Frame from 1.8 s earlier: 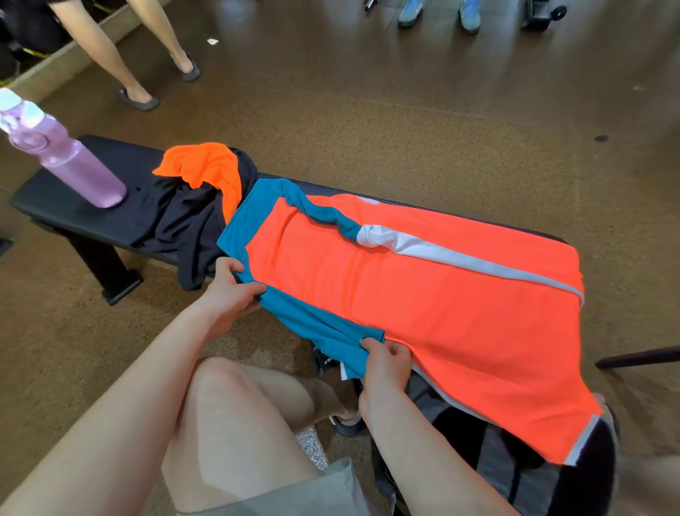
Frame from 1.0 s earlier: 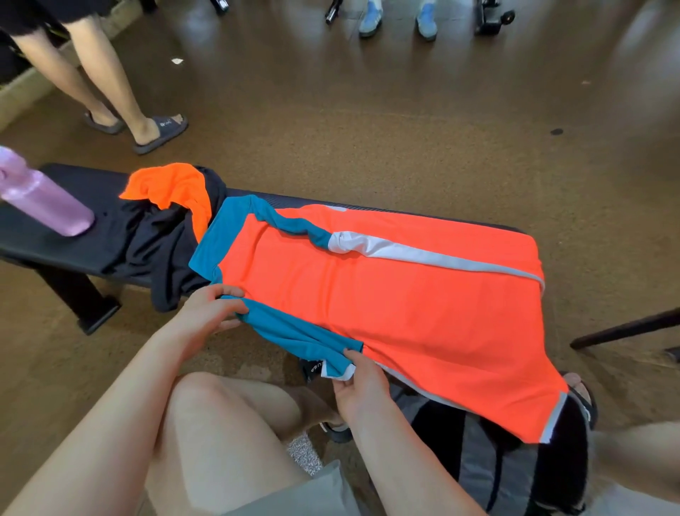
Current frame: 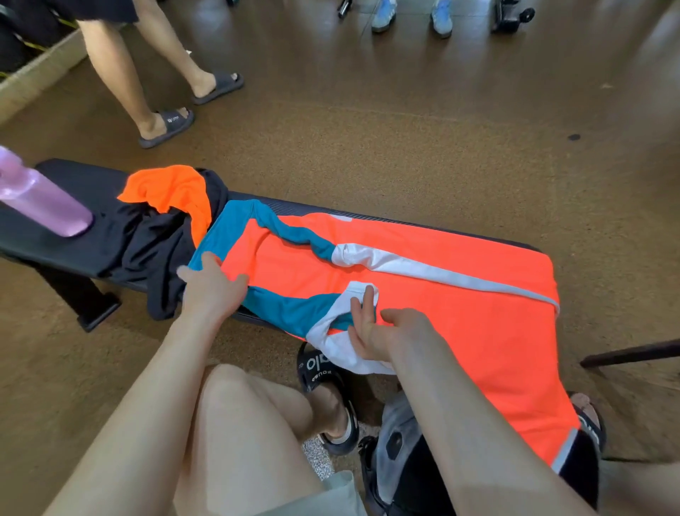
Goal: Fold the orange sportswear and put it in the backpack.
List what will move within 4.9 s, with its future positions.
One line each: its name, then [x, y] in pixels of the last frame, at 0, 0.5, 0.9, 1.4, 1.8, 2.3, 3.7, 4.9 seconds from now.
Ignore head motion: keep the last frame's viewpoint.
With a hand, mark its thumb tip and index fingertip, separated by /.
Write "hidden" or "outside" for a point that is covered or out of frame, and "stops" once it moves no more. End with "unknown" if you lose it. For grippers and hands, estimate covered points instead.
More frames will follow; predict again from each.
orange sports shirt with teal and white trim: [395, 298] [400, 310] [398, 316] [400, 310] [399, 308] [398, 306] [394, 288] [415, 296]
left hand: [241, 280]/[222, 271] [303, 344]/[321, 313] [310, 340]/[318, 334] [294, 347]/[313, 342] [303, 350]/[304, 349] [299, 334]/[296, 334] [339, 312]/[345, 283] [350, 323]/[342, 325]
right hand: [378, 312]/[367, 308] [409, 407]/[411, 379] [438, 425]/[431, 414] [505, 432]/[498, 410] [515, 399]/[502, 390] [572, 418]/[550, 409] [564, 340]/[565, 324] [612, 358]/[610, 367]

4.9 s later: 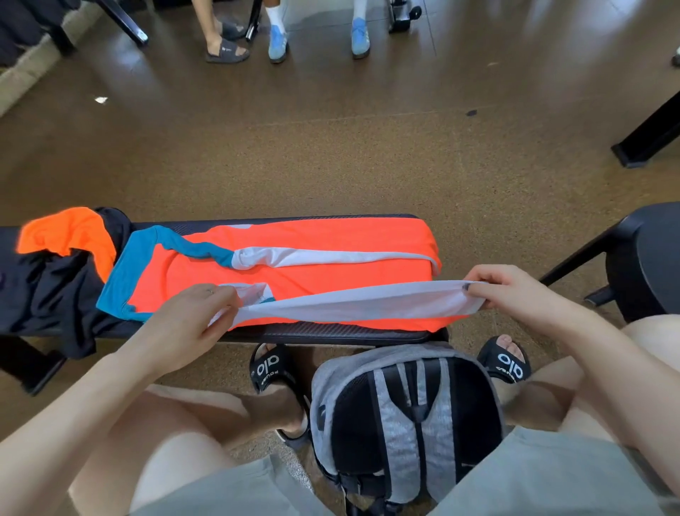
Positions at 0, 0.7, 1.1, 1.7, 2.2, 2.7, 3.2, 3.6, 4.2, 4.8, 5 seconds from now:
left hand: [232, 312]/[230, 317] [243, 302]/[244, 309] [246, 297]/[246, 303] [258, 289]/[254, 286] [327, 323]/[322, 316] [339, 348]/[339, 338] [351, 343]/[357, 332] [365, 329]/[362, 317] [350, 302]/[343, 305] [352, 314]/[343, 325] [353, 304]/[328, 318]
right hand: [469, 291]/[465, 299] [465, 301]/[440, 300] [449, 294]/[452, 299] [439, 285]/[438, 279] [443, 291]/[444, 280] [439, 307]/[439, 291] [435, 309]/[435, 281] [447, 305]/[443, 297] [438, 300]/[436, 298] [435, 335]/[425, 310] [435, 341]/[428, 317]

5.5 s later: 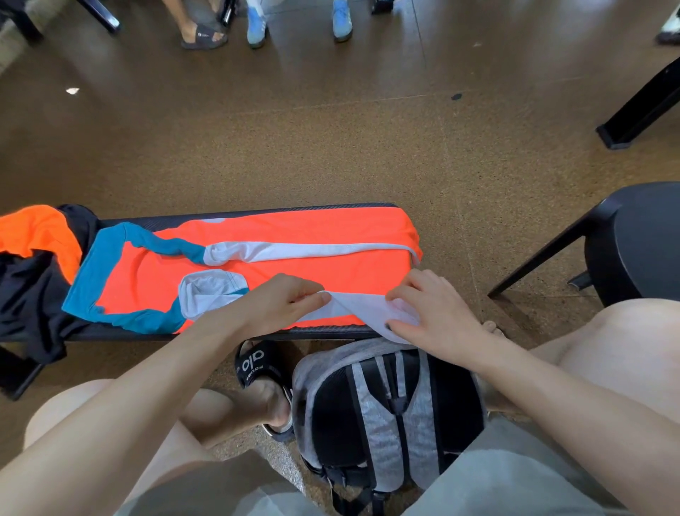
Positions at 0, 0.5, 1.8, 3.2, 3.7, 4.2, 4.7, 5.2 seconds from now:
orange sports shirt with teal and white trim: [257, 270] [256, 271] [255, 269] [252, 273] [257, 278] [233, 278] [234, 278] [233, 292]
left hand: [327, 296]/[297, 306] [325, 301]/[292, 309] [307, 294]/[298, 283] [321, 326]/[321, 289] [246, 303]/[242, 272] [160, 320]/[152, 305] [143, 324]/[131, 330] [105, 311]/[78, 325]
right hand: [391, 324]/[393, 309] [406, 310]/[406, 314] [415, 271]/[438, 293] [368, 302]/[372, 271] [340, 306]/[342, 277] [192, 261]/[203, 247] [185, 306]/[178, 289] [126, 235]/[126, 211]

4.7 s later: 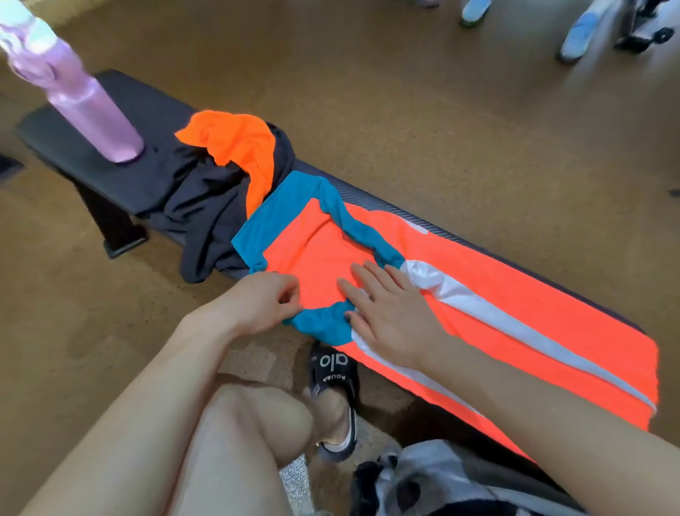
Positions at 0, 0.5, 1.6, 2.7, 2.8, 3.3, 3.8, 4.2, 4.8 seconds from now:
orange sports shirt with teal and white trim: [420, 314] [396, 318] [511, 362] [481, 365] [478, 356] [473, 340] [475, 327] [570, 364] [588, 389]
left hand: [299, 304]/[289, 308] [263, 262]/[232, 261] [506, 406]/[517, 390] [393, 336]/[366, 335] [389, 327]/[366, 330] [358, 300]/[338, 297] [357, 275]/[339, 269] [592, 434]/[614, 398] [623, 491]/[670, 479]
right hand: [351, 312]/[346, 283] [317, 192]/[325, 163] [569, 307]/[550, 299] [443, 256]/[425, 218] [436, 237]/[419, 229] [413, 239]/[402, 223] [421, 200]/[416, 192] [637, 307]/[607, 287] [644, 348]/[657, 328]

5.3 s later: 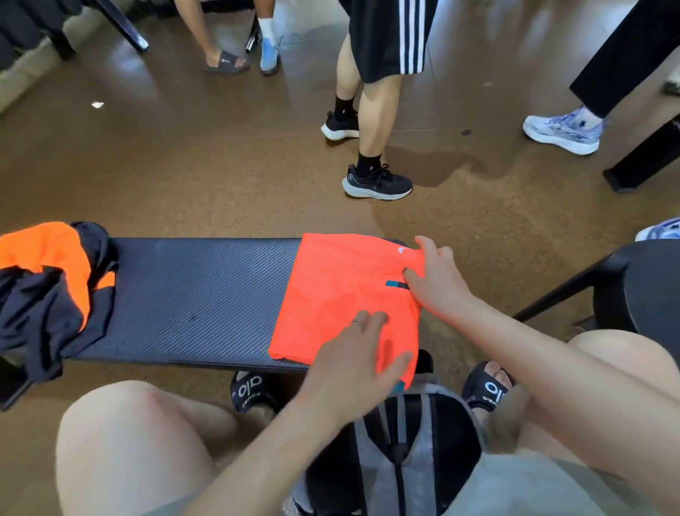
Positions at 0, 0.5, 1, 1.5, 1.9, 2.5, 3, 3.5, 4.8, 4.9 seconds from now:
orange sports shirt with teal and white trim: [351, 301] [351, 306] [352, 306] [351, 308] [357, 318] [310, 277] [294, 304] [291, 298] [297, 298] [298, 300]
left hand: [407, 349]/[387, 316] [292, 343]/[276, 324] [306, 338]/[265, 346] [352, 341]/[317, 360] [356, 356]/[326, 363] [260, 296]/[261, 293] [245, 358]/[248, 345] [235, 315]/[236, 314] [296, 296]/[283, 297] [298, 294]/[291, 299]
right hand: [408, 272]/[417, 242] [360, 281]/[362, 253] [353, 264]/[353, 227] [356, 266]/[360, 242] [361, 266]/[371, 263] [353, 224]/[345, 218] [361, 320]/[353, 301] [349, 289]/[346, 273] [350, 273]/[371, 277] [331, 291]/[352, 299]

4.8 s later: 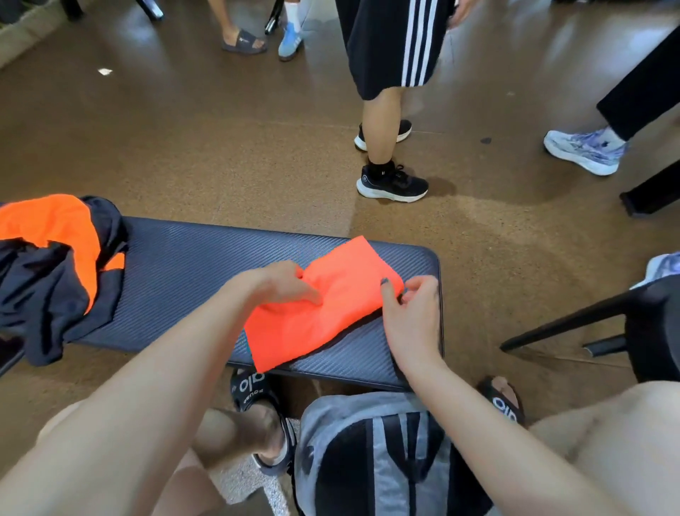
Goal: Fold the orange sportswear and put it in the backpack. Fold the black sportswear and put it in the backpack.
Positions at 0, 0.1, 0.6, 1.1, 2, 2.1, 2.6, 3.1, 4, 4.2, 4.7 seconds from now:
orange sports shirt with teal and white trim: [324, 301] [324, 303] [352, 344] [446, 378] [495, 354] [488, 361] [390, 479] outside hidden hidden hidden
gray and black backpack: [382, 460] [382, 460] [382, 460] [382, 460] [392, 461] [390, 462] outside [382, 515] [384, 463] [390, 449] [390, 449]
left hand: [321, 298]/[306, 298] [325, 296]/[316, 301] [377, 309]/[374, 311] [452, 414]/[456, 334] [401, 450]/[359, 418] [392, 420]/[362, 424] outside [361, 477]/[364, 464] [319, 382]/[319, 397] [254, 332]/[257, 336] [132, 301]/[87, 289]
right hand: [385, 280]/[405, 286] [364, 298]/[384, 308] [340, 381]/[374, 281] [457, 409]/[445, 350] [499, 374]/[490, 335] [491, 378]/[484, 345] [413, 512]/[404, 443] outside/[403, 507] [365, 443]/[360, 429] [299, 358]/[291, 349] [202, 300]/[202, 275]

